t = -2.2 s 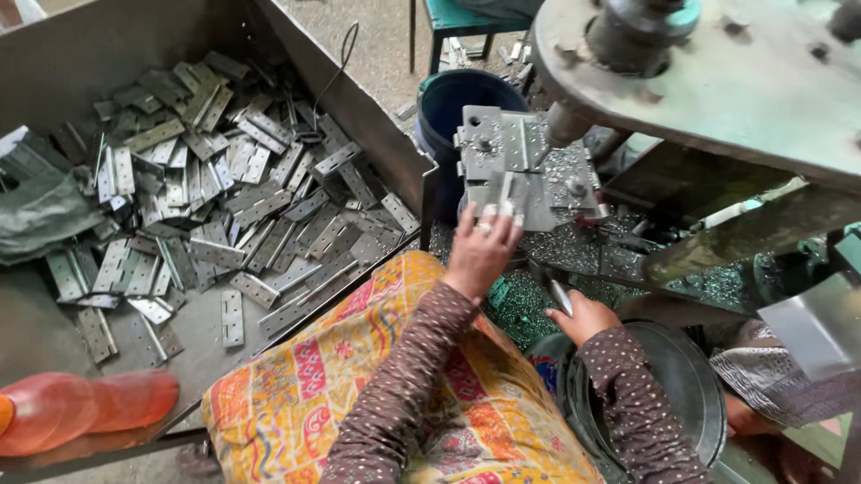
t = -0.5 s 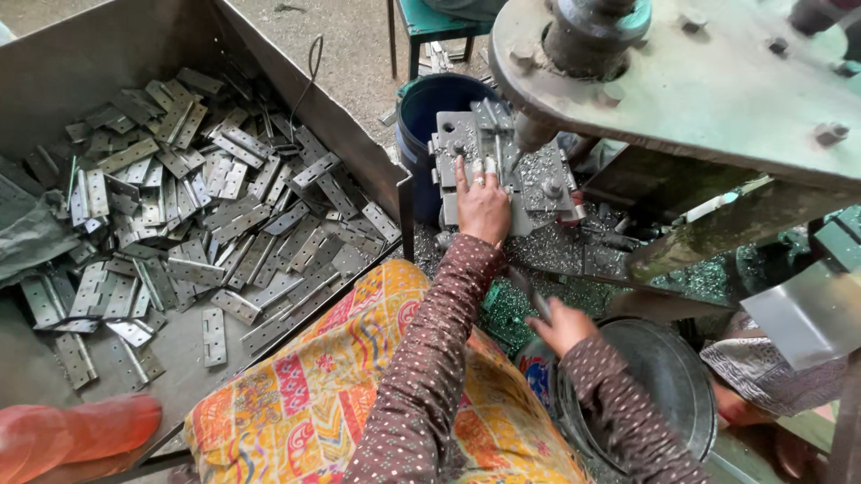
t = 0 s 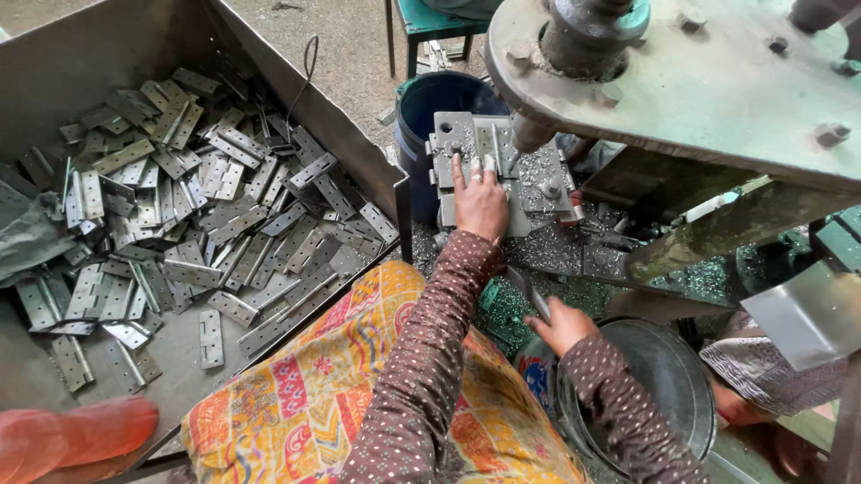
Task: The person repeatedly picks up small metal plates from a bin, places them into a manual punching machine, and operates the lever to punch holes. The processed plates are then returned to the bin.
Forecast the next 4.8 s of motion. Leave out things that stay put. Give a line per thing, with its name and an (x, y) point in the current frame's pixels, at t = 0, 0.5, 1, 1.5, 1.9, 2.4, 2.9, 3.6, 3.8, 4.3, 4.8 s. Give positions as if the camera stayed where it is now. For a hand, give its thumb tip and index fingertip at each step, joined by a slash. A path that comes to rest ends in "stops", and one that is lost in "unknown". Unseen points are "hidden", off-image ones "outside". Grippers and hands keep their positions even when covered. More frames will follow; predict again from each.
metal machine lever: (525, 286) (525, 286) (527, 286) (526, 283) (526, 287) (518, 311) (527, 306) (520, 303) (526, 288) (525, 288) (525, 295)
steel hinge plate: (495, 149) (497, 173) (527, 233) (489, 188) (497, 208) (499, 192) (502, 177) (498, 173) (498, 163) (494, 165) (493, 155)
left hand: (500, 191)/(492, 197) (507, 214)/(493, 215) (521, 245)/(507, 241) (489, 212)/(488, 191) (524, 249)/(488, 215) (501, 223)/(495, 196) (501, 208)/(497, 188) (499, 222)/(495, 220) (499, 203)/(494, 199) (499, 208)/(489, 204) (494, 210)/(489, 214)
right hand: (528, 323)/(552, 320) (534, 314)/(550, 306) (535, 308)/(548, 301) (533, 309)/(547, 296) (531, 311)/(546, 295) (520, 334)/(535, 326) (529, 332)/(546, 328) (520, 333)/(538, 328) (530, 324)/(553, 320) stops

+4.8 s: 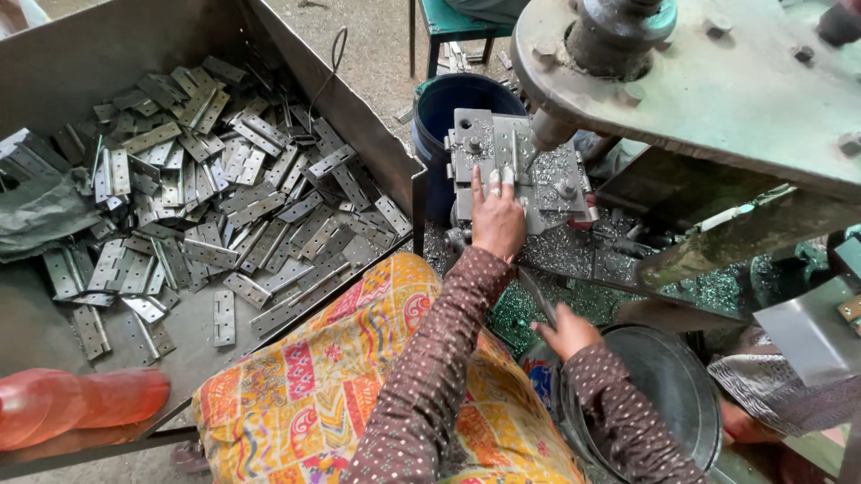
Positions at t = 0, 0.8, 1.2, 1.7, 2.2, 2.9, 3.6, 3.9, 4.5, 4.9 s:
steel hinge plate: (514, 152) (515, 150) (515, 150) (515, 150) (515, 150) (515, 150) (511, 117) hidden hidden hidden
steel hinge plate: hidden hidden (312, 252) (389, 185) (524, 213) (520, 196) (515, 155) (516, 164) (517, 157) (527, 236)
left hand: (512, 206)/(506, 211) (335, 242)/(317, 229) (317, 249)/(317, 242) (388, 209)/(383, 205) (524, 256)/(516, 226) (516, 227)/(512, 205) (515, 195)/(509, 201) (513, 207)/(508, 217) (515, 194)/(508, 207) (527, 262)/(526, 243)

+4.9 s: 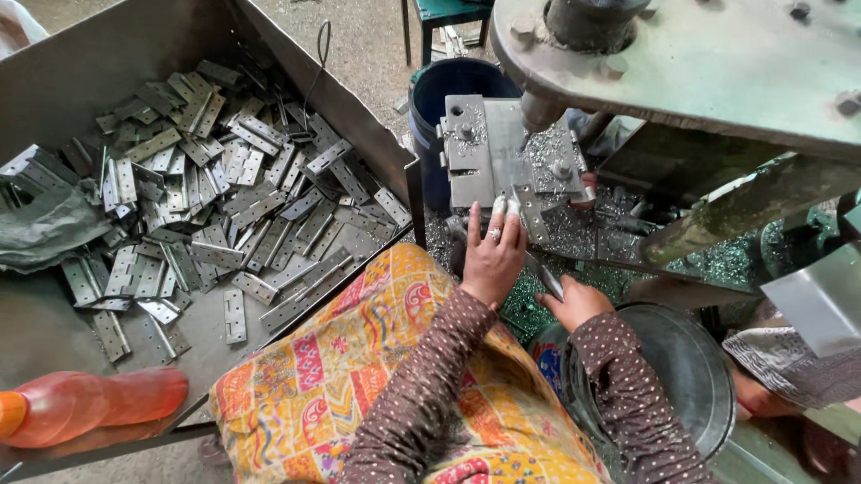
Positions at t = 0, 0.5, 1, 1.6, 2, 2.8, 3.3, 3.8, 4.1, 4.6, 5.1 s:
metal machine lever: (540, 270) (536, 267) (536, 268) (537, 275) (531, 283) (536, 270) (538, 259) (540, 256) (543, 256) (536, 253) (536, 252)
steel hinge plate: (518, 215) (480, 177) (513, 176) (511, 166) (507, 149) (506, 132) (511, 127) stops
left hand: (519, 242)/(518, 223) (512, 200)/(511, 181) (524, 207)/(510, 187) (515, 193)/(507, 186) (515, 195)/(505, 189) (507, 179)/(501, 182) (422, 223)/(412, 204) (286, 253)/(256, 233) (282, 244)/(266, 225) (314, 236)/(305, 219) (329, 199)/(328, 198)
right hand: (538, 299)/(563, 297) (537, 297)/(564, 295) (539, 297)/(565, 296) (541, 305)/(562, 301) (531, 317)/(549, 312) (540, 308)/(562, 305) (552, 306)/(573, 309) (558, 300)/(576, 301) (559, 300)/(576, 299) (552, 300)/(569, 302) (550, 297)/(565, 298)

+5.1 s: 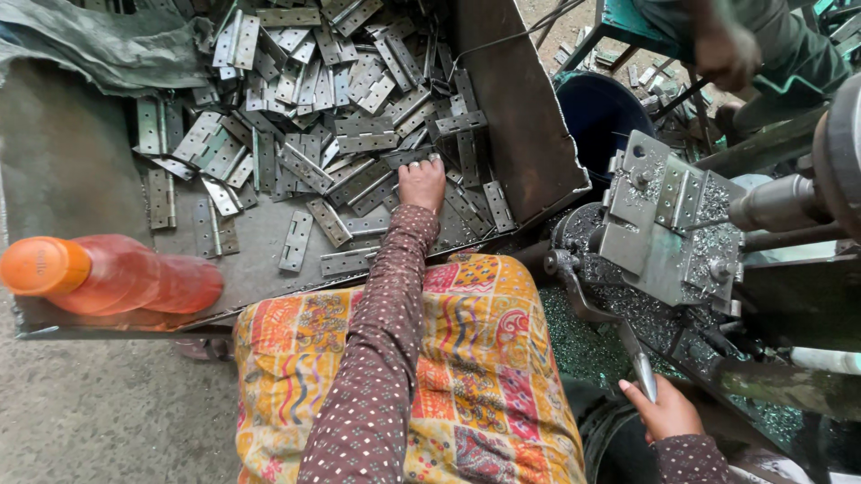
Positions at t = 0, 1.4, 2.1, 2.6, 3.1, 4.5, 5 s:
metal machine lever: (626, 331) (630, 331) (660, 363) (672, 371) (689, 382) (742, 439) (742, 439)
steel hinge plate: hidden (410, 178) (652, 234) (654, 246) (640, 251) (654, 376) (654, 377)
left hand: (434, 169)/(433, 166) (408, 187)/(407, 169) (637, 256)/(645, 234) (617, 272)/(651, 252) (604, 278)/(622, 249) (642, 378)/(647, 361) (650, 381)/(647, 358)
right hand: (623, 384)/(632, 390) (621, 386)/(635, 395) (610, 383)/(630, 392) (614, 385)/(634, 393) (627, 384)/(651, 370) (673, 380)/(665, 372) (673, 384)/(665, 383)

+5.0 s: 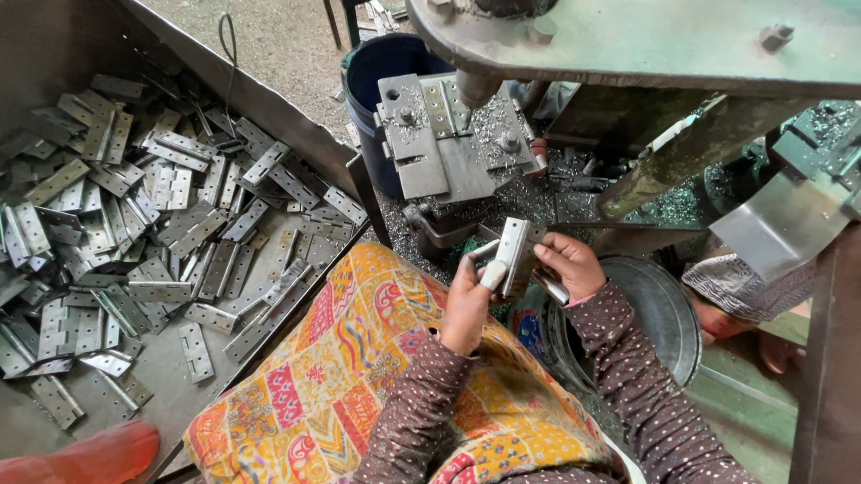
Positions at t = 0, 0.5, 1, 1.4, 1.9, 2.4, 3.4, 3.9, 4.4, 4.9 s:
metal machine lever: (537, 273) (537, 273) (506, 247) (504, 244) (505, 261) (502, 264) (504, 269) (512, 248) (511, 254) (506, 251)
steel hinge plate: (517, 255) (501, 225) (465, 167) (461, 154) (461, 156) (458, 143) (453, 112) (484, 190) (462, 195) (454, 165)
left hand: (500, 263)/(496, 246) (499, 257)/(496, 244) (465, 205)/(462, 185) (463, 189)/(457, 172) (466, 188)/(459, 177) (462, 175)/(454, 167) (460, 163)/(456, 171) (490, 227)/(482, 206) (446, 191)/(440, 177) (460, 182)/(442, 154)
right hand: (541, 248)/(536, 252) (543, 248)/(527, 247) (522, 259)/(526, 249) (517, 262)/(525, 250) (513, 293)/(532, 276) (508, 292)/(528, 279) (511, 299)/(526, 289) (530, 250)/(543, 232) (530, 252)/(543, 234) (529, 255)/(540, 241)

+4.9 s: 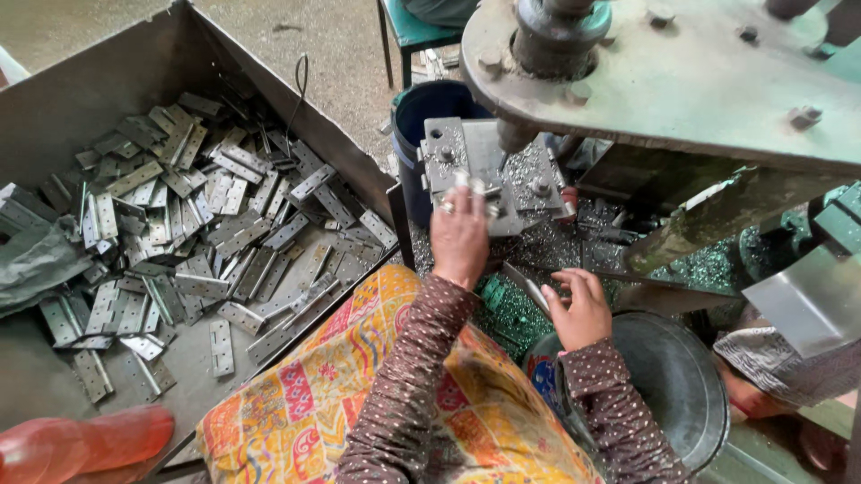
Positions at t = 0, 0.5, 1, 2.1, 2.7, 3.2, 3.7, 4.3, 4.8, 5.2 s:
metal machine lever: (522, 281) (524, 281) (521, 303) (523, 302) (532, 292) (523, 269) (522, 272) (522, 285) (527, 288) (522, 305)
steel hinge plate: (482, 196) (492, 187) (493, 186) (488, 159) (486, 146) stops
steel hinge plate: hidden hidden hidden hidden hidden (308, 263) (313, 266) (477, 192) (494, 195) (493, 191)
left hand: (485, 213)/(471, 186) (493, 221)/(487, 205) (493, 221)/(486, 207) (489, 205)/(483, 203) (496, 212)/(496, 209) (299, 288)/(297, 275) (300, 287)/(301, 275) (474, 222)/(464, 204) (501, 233)/(490, 210) (497, 224)/(487, 205)
right hand: (546, 290)/(558, 278) (546, 291)/(557, 281) (519, 328)/(540, 321) (521, 330)/(540, 323) (530, 326)/(552, 321) (537, 310)/(556, 300) (535, 312)/(558, 310) (526, 318)/(551, 312) (527, 320)/(550, 315) (525, 330)/(542, 323)

